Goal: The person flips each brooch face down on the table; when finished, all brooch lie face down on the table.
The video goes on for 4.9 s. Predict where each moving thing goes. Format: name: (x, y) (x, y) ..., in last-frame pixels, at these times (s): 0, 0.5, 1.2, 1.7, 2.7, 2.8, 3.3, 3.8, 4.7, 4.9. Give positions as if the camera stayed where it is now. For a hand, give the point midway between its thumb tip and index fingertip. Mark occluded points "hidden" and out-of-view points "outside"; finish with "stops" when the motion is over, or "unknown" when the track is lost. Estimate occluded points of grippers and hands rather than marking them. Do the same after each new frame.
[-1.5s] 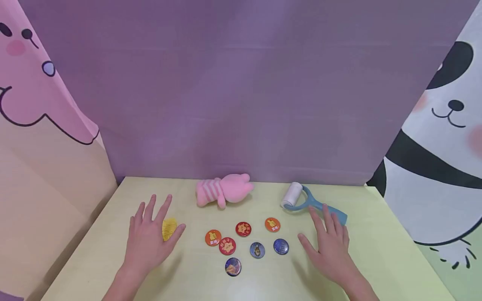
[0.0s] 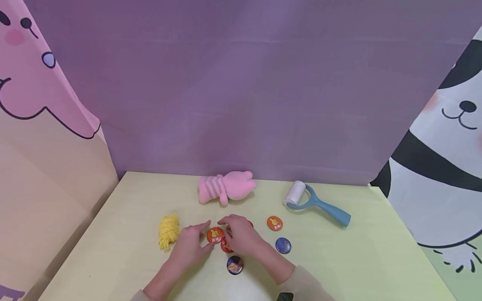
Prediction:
orange brooch with yellow figure: (215, 235) (215, 235) (216, 220) (215, 219) (214, 222) (214, 223) (215, 225) (215, 226) hidden hidden
left hand: (223, 229) (223, 233) (223, 215) (223, 218) (223, 221) (223, 221) (225, 223) (226, 226) (249, 226) (251, 227)
right hand: (231, 226) (230, 229) (229, 212) (230, 211) (227, 220) (227, 220) (228, 222) (230, 223) (265, 217) (264, 222)

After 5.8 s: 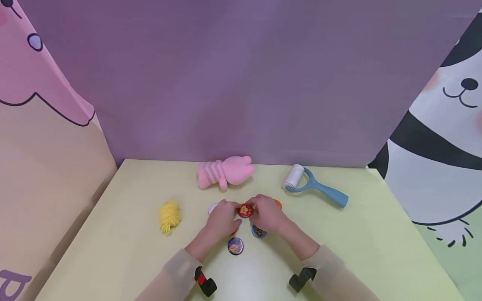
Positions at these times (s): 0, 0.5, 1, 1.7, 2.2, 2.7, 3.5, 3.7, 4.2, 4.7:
dark red star brooch: (245, 211) (245, 212) (246, 209) (247, 194) (248, 196) (248, 199) (246, 207) stops
left hand: (250, 211) (251, 212) (252, 207) (251, 191) (253, 191) (254, 197) (253, 204) (253, 206) (252, 210) (251, 210)
right hand: (257, 210) (256, 210) (256, 208) (261, 191) (261, 190) (262, 195) (260, 201) (259, 203) (258, 209) (257, 208)

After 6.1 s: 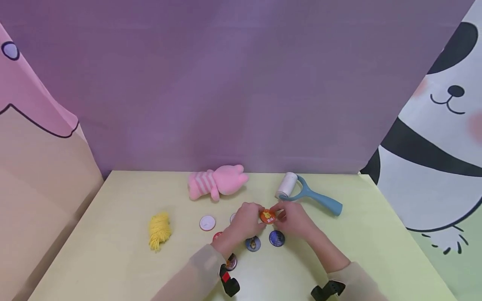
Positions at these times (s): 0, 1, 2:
orange brooch with yellow figure: (267, 217) (265, 208) (268, 199)
left hand: (274, 216) (271, 203) (272, 196)
right hand: (282, 214) (279, 208) (281, 194)

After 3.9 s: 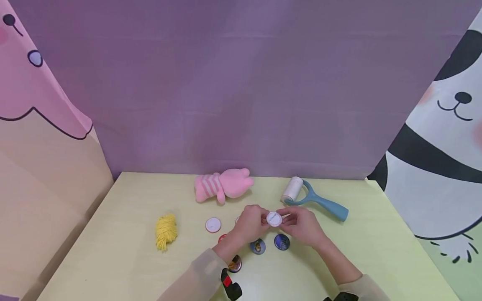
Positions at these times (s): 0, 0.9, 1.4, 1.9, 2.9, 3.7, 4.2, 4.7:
deep blue brooch: (282, 242) (282, 242) (282, 242) (282, 242) (282, 239) (288, 220) (289, 221) (289, 225)
left hand: (279, 218) (278, 223) (281, 222) (285, 237) (288, 234) (292, 216) (292, 214) (293, 221)
right hand: (285, 218) (284, 221) (290, 220) (295, 235) (292, 235) (299, 221) stops

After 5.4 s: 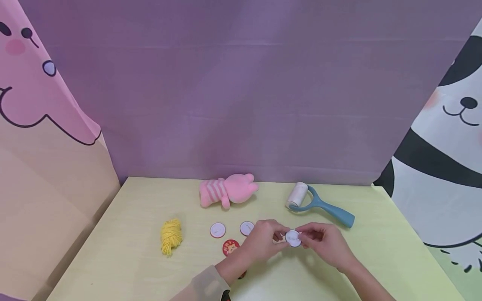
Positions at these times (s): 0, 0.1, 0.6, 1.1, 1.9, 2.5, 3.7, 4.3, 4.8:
deep blue brooch: (293, 238) (292, 240) (292, 247) (289, 251) (289, 253) hidden hidden hidden hidden
left hand: (298, 234) (297, 236) (297, 244) (294, 248) (290, 246) (258, 250) (267, 251) (272, 247) (271, 239)
right hand: (304, 230) (303, 232) (301, 240) (299, 244) (300, 245) (277, 241) (277, 250) (275, 249) (275, 241)

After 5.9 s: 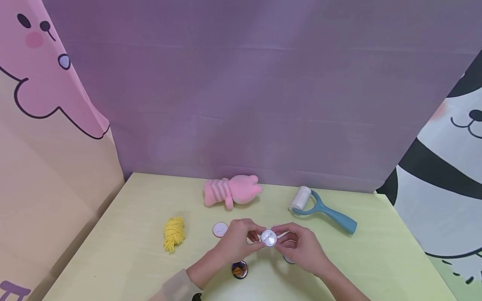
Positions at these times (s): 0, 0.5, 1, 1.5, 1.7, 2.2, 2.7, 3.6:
gray-blue brooch with figure: (269, 238) (267, 245) (266, 252) (266, 255) (266, 255) (265, 254) hidden hidden
left hand: (275, 235) (273, 242) (272, 250) (271, 253) (271, 253) (247, 231) (236, 242) (243, 244)
right hand: (280, 235) (278, 243) (277, 250) (276, 252) (276, 252) (273, 245) (255, 241) (247, 245)

